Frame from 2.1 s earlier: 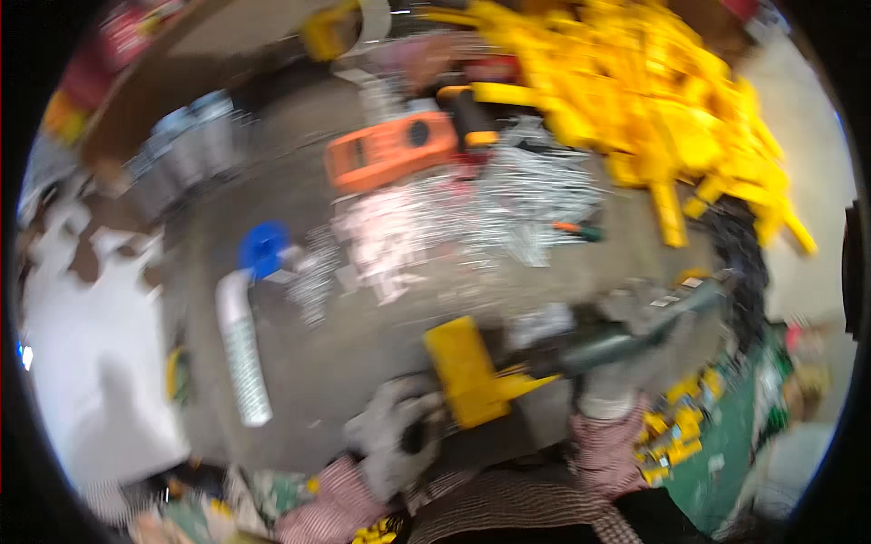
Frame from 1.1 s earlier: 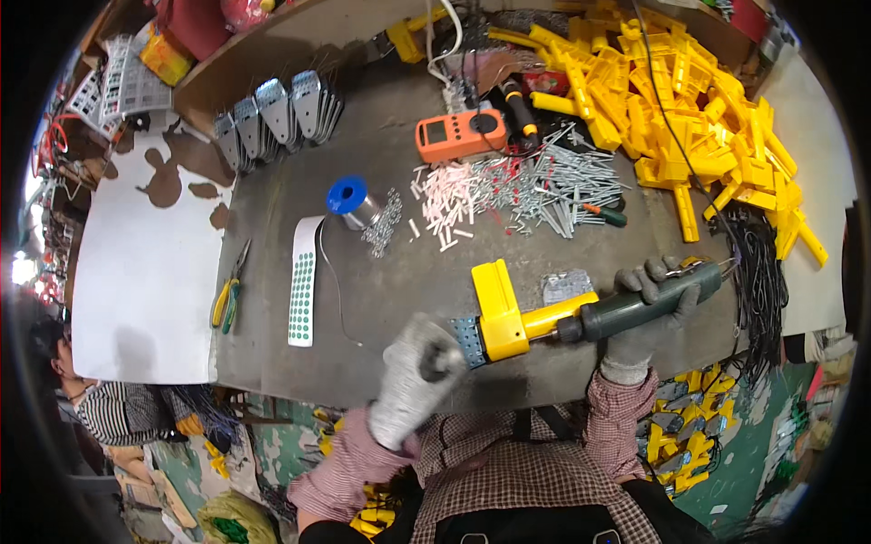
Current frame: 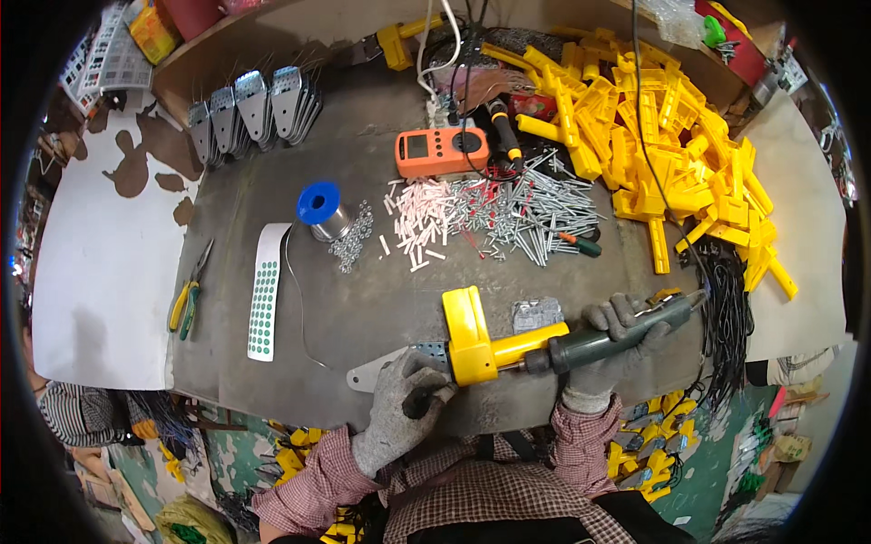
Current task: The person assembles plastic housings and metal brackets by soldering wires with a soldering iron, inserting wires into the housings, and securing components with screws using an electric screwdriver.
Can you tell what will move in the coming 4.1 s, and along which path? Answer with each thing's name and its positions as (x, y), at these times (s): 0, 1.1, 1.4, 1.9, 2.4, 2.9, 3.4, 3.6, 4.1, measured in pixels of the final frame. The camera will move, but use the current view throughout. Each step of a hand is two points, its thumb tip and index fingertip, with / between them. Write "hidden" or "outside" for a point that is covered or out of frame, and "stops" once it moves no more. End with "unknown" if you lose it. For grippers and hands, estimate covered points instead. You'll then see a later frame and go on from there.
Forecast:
yellow plastic housing with metal plate: (470, 359) (444, 336) (457, 337) (457, 340) (462, 365) stops
dark green electric screwdriver: (612, 337) (665, 306) stops
bundled black power cord: hidden hidden hidden (671, 243) (598, 276) (597, 262) (604, 261) (608, 261) (601, 264)
left hand: (448, 395)/(443, 385) (385, 272)/(383, 257) (400, 316)/(408, 307) (409, 333)/(415, 312) (409, 361)/(414, 340) (481, 297)/(487, 277) (444, 286)/(448, 274) (470, 313)/(474, 290) (463, 295)/(465, 280)
right hand: (669, 326)/(642, 306) (587, 336)/(583, 316) (692, 310)/(704, 305) (707, 272)/(691, 249) (573, 413)/(554, 393) (495, 306)/(491, 285) (489, 303)/(484, 289) (504, 279)/(503, 275) (494, 294)/(488, 288)

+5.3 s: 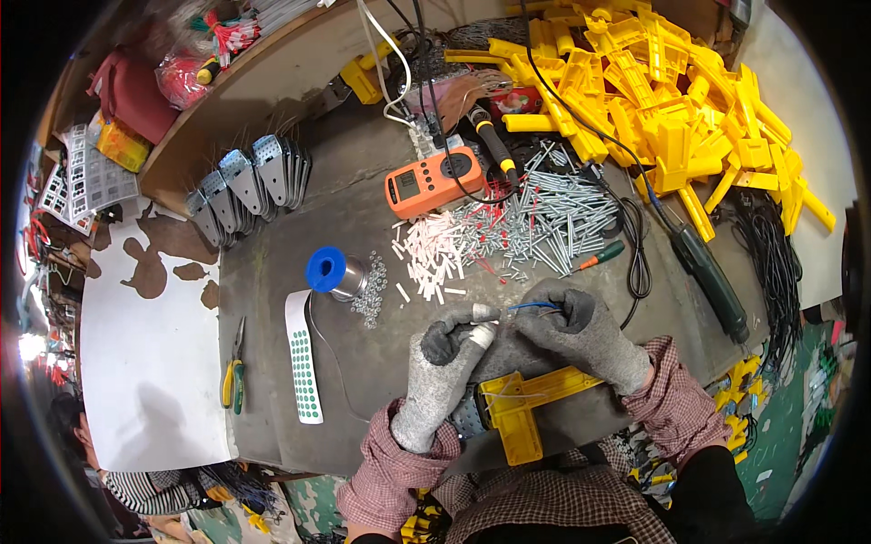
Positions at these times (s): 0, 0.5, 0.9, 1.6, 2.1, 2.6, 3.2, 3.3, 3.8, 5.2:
small white insulating sleeve: (487, 322) (510, 320) (518, 346) (514, 369) (514, 369) (516, 362) (519, 361) (519, 360) (517, 362) (495, 321)
left hand: (490, 330)/(490, 312) (471, 324)/(471, 301) (427, 309)/(423, 292) (477, 345)/(476, 327) (486, 349)/(484, 333) (491, 353)/(499, 333) (491, 347)/(488, 332) (491, 350)/(488, 334) (494, 349)/(496, 332) (487, 330)/(482, 312)
right hand: (522, 328)/(515, 314) (528, 319)/(519, 300) (521, 326)/(516, 319) (516, 347)/(509, 341) (516, 351)/(510, 339) (523, 345)/(514, 326) (521, 345)/(509, 328) (522, 344)/(510, 327) (522, 347)/(512, 328) (533, 314)/(523, 300)

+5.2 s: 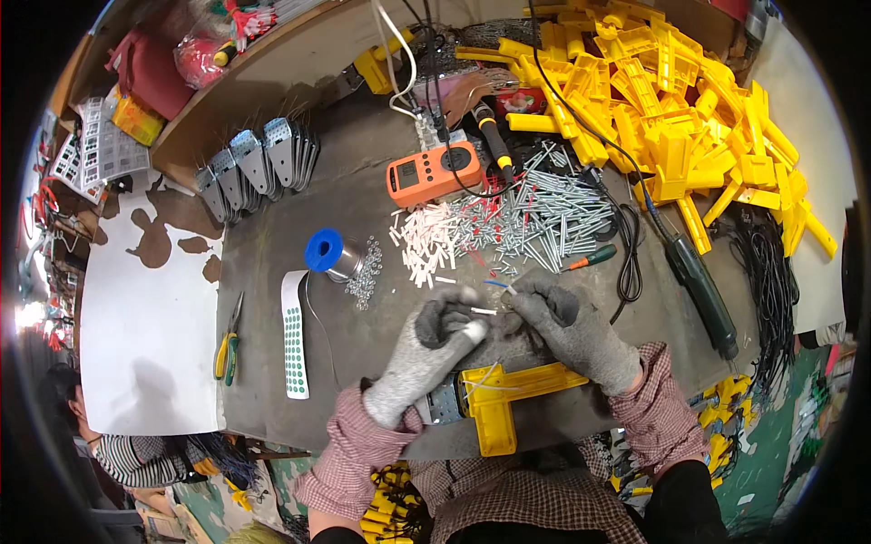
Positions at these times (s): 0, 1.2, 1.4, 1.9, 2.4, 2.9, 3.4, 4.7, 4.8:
yellow plastic housing with metal plate: (486, 389) (486, 389) (486, 389) (486, 389) (480, 384) (472, 418) stops
bundled black power cord: (629, 268) (628, 271) (633, 267) (628, 275) (626, 274) (626, 276) (616, 280) (609, 286) (607, 288)
left hand: (475, 319)/(472, 301) (476, 374)/(510, 360) (482, 376)/(514, 367) (473, 330)/(475, 316) (515, 437)/(525, 421) (505, 363)/(500, 348) (499, 360)/(496, 336) (503, 387)/(500, 366) (499, 378)/(489, 346)
right hand: (521, 308)/(513, 293) (511, 292)/(502, 290) (515, 299)/(509, 306) (522, 332)/(524, 319) (519, 366)/(510, 345) (518, 336)/(519, 331) (531, 307)/(526, 311) (511, 354)/(509, 352) (510, 357)/(507, 352)

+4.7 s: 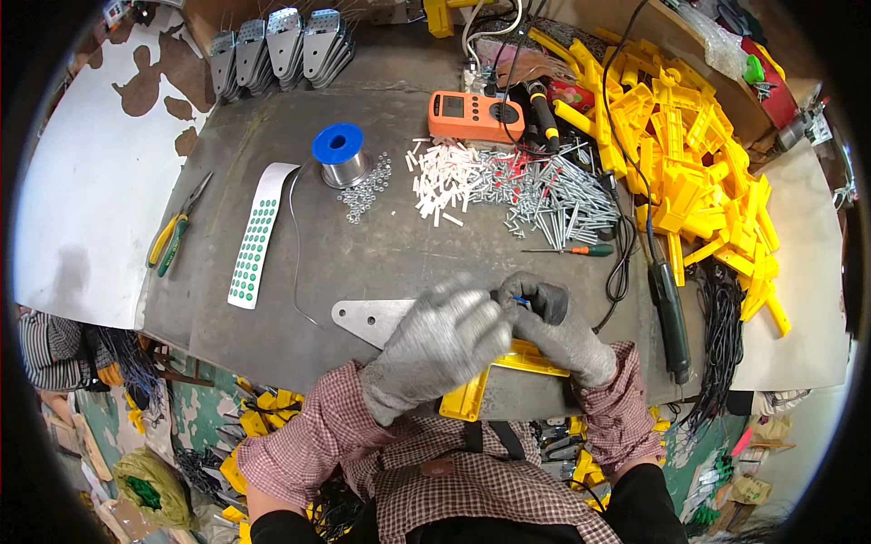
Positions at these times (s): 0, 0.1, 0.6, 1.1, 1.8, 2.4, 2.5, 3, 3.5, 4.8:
yellow plastic housing with metal plate: (485, 370) (485, 370) (485, 370) (485, 370) (485, 370) (485, 370) (499, 331) (482, 345) stops
left hand: (490, 344)/(500, 319) (494, 332)/(494, 295) (495, 333)/(495, 296) (495, 330)/(524, 302) (488, 314)/(505, 282) (470, 377)/(500, 356) (474, 378)/(499, 356) (493, 347)/(494, 331) (496, 343)/(495, 328) (506, 345)/(506, 304)
right hand: (504, 312)/(500, 311) (504, 315)/(502, 309) (512, 326)/(509, 313) (513, 327)/(512, 306) (513, 326)/(512, 307) (512, 307)/(503, 297) (520, 300)/(508, 288) (529, 352)/(516, 321) (516, 323)/(512, 318) (521, 336)/(514, 327)

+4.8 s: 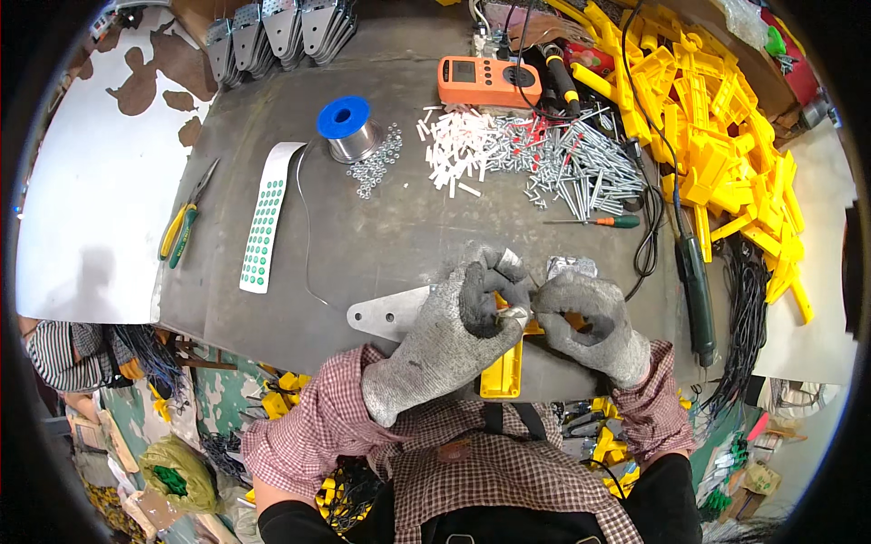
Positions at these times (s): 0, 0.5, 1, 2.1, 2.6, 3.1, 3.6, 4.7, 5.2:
black and yellow soldering iron: (561, 78) (561, 78) (561, 78) (665, 87) (597, 177) (589, 180) (602, 176) (590, 189) (597, 187)
solder wire: (306, 234) (306, 234) (306, 234) (289, 219) (363, 209) (388, 213) (373, 210) hidden hidden
left hand: (527, 324)/(526, 280) (517, 321)/(542, 294) (512, 301)/(514, 273) (295, 303)/(302, 286) (484, 253)/(497, 241) (503, 259)/(512, 226) (491, 250)/(503, 218) (508, 286)/(525, 249) (394, 267)/(420, 246)
right hand: (543, 314)/(535, 304) (535, 320)/(525, 282) (536, 316)/(528, 290) (642, 85)/(639, 77) (614, 142)/(597, 159) (611, 143)/(592, 166) (622, 140)/(605, 156) (609, 146)/(587, 161) (611, 144)/(596, 164)

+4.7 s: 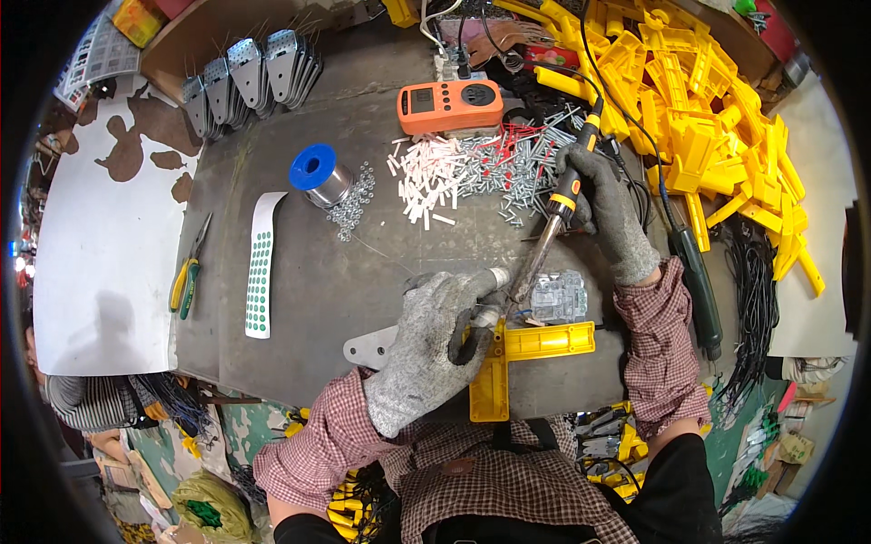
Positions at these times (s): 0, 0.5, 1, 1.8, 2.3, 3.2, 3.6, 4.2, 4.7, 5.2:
yellow plastic housing with metal plate: (493, 348) (493, 348) (493, 348) (493, 348) (505, 347) (502, 353) (489, 338) (473, 318) (473, 318) (490, 373)
bundled black power cord: hidden hidden hidden (642, 227) (648, 245) (661, 246) (648, 233) stops
black and yellow soldering iron: (563, 200) (571, 197) (624, 117) (526, 85) stops
small green and orange screwdriver: (585, 229) (585, 229) (585, 229) (585, 229) (585, 229) (585, 229) (585, 229) (635, 282) (540, 309) hidden
left hand: (486, 313)/(496, 277) (375, 308)/(394, 286) (498, 344)/(501, 327) (538, 312)/(542, 291) (491, 343)/(496, 318) (483, 357)/(499, 323) (490, 377)/(506, 339) (479, 375)/(484, 340) (488, 384)/(494, 351) (570, 279)/(592, 192)
right hand: (577, 152)/(557, 171) (579, 149)/(566, 173) (644, 132)/(631, 115) (569, 277)/(560, 253) (558, 328)/(547, 305) (525, 294)/(532, 291) (556, 308)/(551, 275) (621, 286)/(622, 266) (492, 327)/(515, 305) (477, 309)/(470, 277)

